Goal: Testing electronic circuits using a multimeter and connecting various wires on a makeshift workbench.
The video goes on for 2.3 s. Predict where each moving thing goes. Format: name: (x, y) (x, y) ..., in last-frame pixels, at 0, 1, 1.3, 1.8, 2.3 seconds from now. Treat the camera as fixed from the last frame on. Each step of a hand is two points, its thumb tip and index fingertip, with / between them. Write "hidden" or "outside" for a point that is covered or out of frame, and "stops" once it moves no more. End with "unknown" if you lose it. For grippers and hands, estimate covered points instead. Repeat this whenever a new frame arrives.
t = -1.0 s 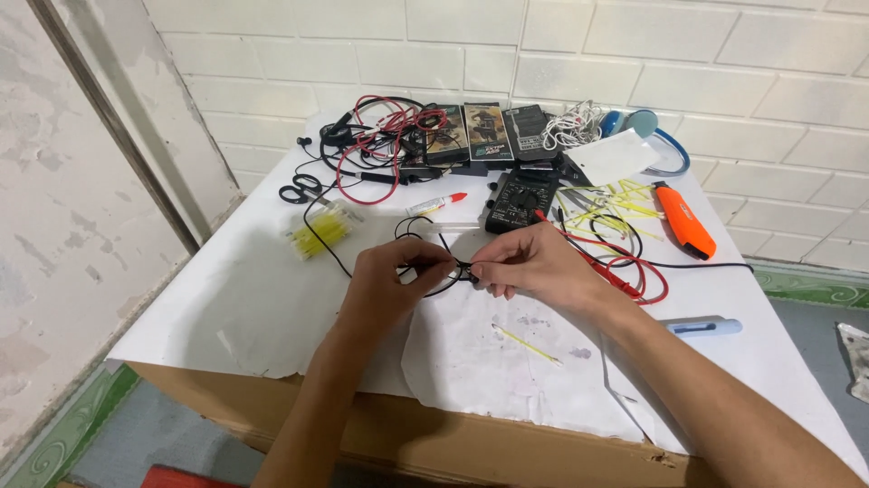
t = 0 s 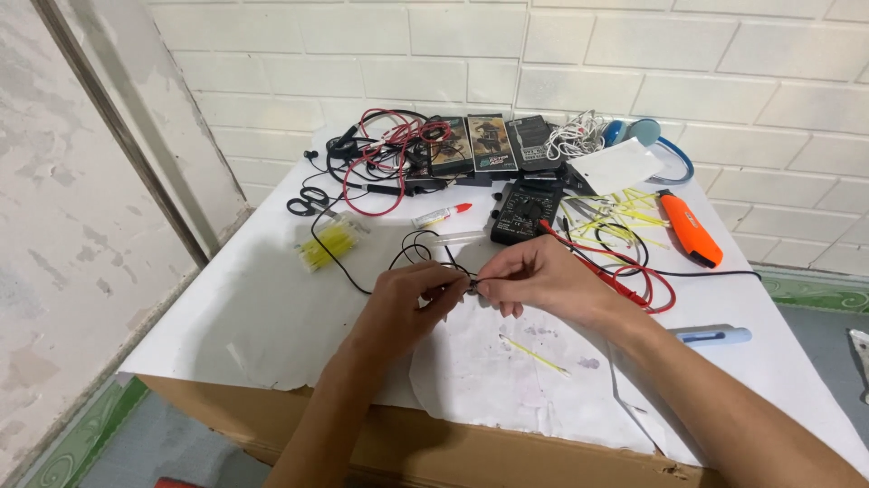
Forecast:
right hand: (485, 296)/(481, 290) (484, 269)/(483, 285) (480, 292)/(481, 291) (492, 268)/(480, 266) (481, 297)/(476, 295)

